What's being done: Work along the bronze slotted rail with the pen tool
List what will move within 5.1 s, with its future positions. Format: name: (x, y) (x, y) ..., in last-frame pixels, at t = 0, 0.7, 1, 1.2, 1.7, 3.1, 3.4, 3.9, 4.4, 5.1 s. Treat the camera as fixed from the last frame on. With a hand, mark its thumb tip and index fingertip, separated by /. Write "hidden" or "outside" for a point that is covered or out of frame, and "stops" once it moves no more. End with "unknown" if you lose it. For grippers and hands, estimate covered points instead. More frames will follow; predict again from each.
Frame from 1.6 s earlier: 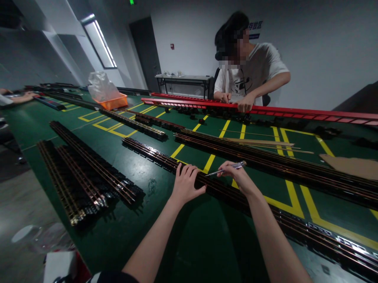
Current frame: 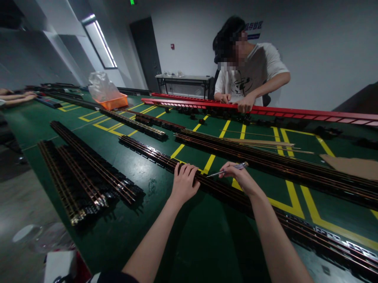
long black and bronze slotted rail: (225, 192) (225, 192) (224, 192) (225, 192) (221, 189) (221, 189) (221, 189) (219, 189) (219, 189) (216, 187)
left hand: (196, 180)/(199, 170) (196, 180)/(199, 170) (196, 179)/(199, 171) (196, 179)/(200, 171) (192, 178)/(199, 171) (203, 183)/(202, 172) (203, 183)/(203, 173) (200, 181)/(202, 173) (199, 181)/(203, 173) (194, 179)/(201, 172)

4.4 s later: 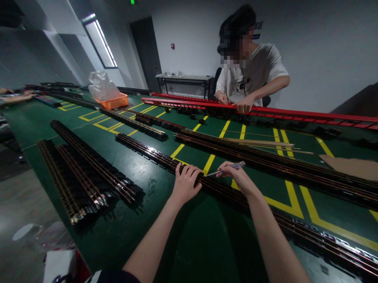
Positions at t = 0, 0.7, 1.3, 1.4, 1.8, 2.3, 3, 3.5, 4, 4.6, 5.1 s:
long black and bronze slotted rail: (219, 189) (216, 187) (216, 187) (216, 187) (215, 187) (216, 187) (215, 187) (213, 185) stops
left hand: (198, 181)/(202, 173) (193, 179)/(200, 172) (193, 178)/(200, 172) (193, 178)/(201, 172) (193, 178)/(200, 172) (194, 181)/(201, 173) (206, 186)/(203, 173) (202, 182)/(202, 172) (198, 181)/(201, 172) stops

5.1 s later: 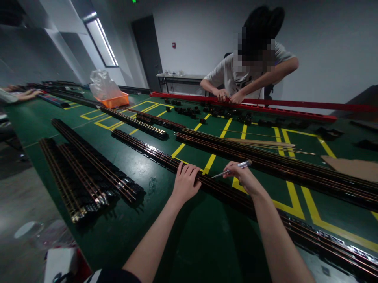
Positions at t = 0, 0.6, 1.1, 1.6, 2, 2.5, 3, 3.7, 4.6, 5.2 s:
long black and bronze slotted rail: (211, 185) (209, 183) (207, 183) (207, 182) (207, 182) (207, 183) (205, 181) (204, 180) stops
right hand: (227, 167)/(226, 172) (222, 167)/(221, 171) (219, 167)/(218, 171) (220, 167)/(219, 171) (220, 167)/(219, 171) (221, 167)/(220, 171) (223, 167)/(222, 172) (225, 166)/(224, 171) stops

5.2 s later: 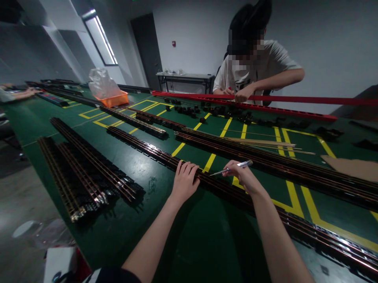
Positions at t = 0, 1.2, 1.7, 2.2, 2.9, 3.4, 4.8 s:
silver pen tool: (231, 169) (225, 168) (225, 169) (229, 168) (229, 169) (235, 173) (241, 175)
left hand: (196, 176)/(199, 168) (192, 177)/(199, 168) (202, 183)/(201, 168) stops
right hand: (227, 166)/(225, 171) (219, 166)/(218, 170) (220, 166)/(219, 170) (223, 165)/(223, 170) (224, 166)/(223, 170) (229, 170)/(228, 174) (235, 172)/(234, 176)

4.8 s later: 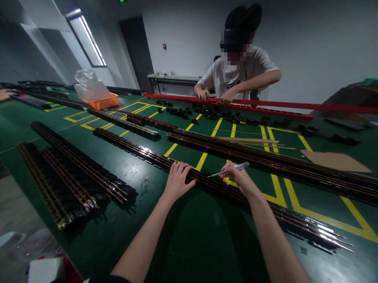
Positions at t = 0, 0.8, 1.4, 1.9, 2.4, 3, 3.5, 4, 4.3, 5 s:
long black and bronze slotted rail: (191, 174) (186, 172) (183, 171) (183, 170) (183, 171) (182, 170) (181, 169) (179, 167) stops
left hand: (194, 179)/(193, 168) (188, 175)/(192, 167) (183, 175)/(191, 167) (194, 181)/(195, 169) (195, 179)/(194, 169) (193, 178)/(195, 169) (191, 177)/(195, 169) (188, 175)/(194, 168) (188, 176)/(194, 169) (200, 183)/(194, 171)
right hand: (224, 168)/(223, 172) (216, 167)/(215, 171) (216, 167)/(215, 171) (219, 167)/(218, 172) (220, 168)/(220, 172) (221, 168)/(221, 172) (222, 167)/(221, 172) (217, 167)/(216, 171) (216, 167)/(215, 171) (219, 167)/(218, 171)

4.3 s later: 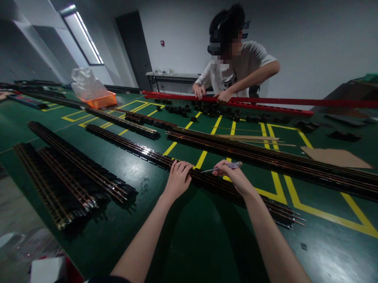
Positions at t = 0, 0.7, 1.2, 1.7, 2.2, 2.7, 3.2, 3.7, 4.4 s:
left hand: (188, 174)/(194, 167) (200, 181)/(194, 169) (199, 180)/(194, 169) (197, 178)/(195, 168) (193, 176)/(195, 168) (192, 175)/(194, 168) (192, 176)/(195, 168) (191, 175)/(195, 168) (187, 174)/(195, 167)

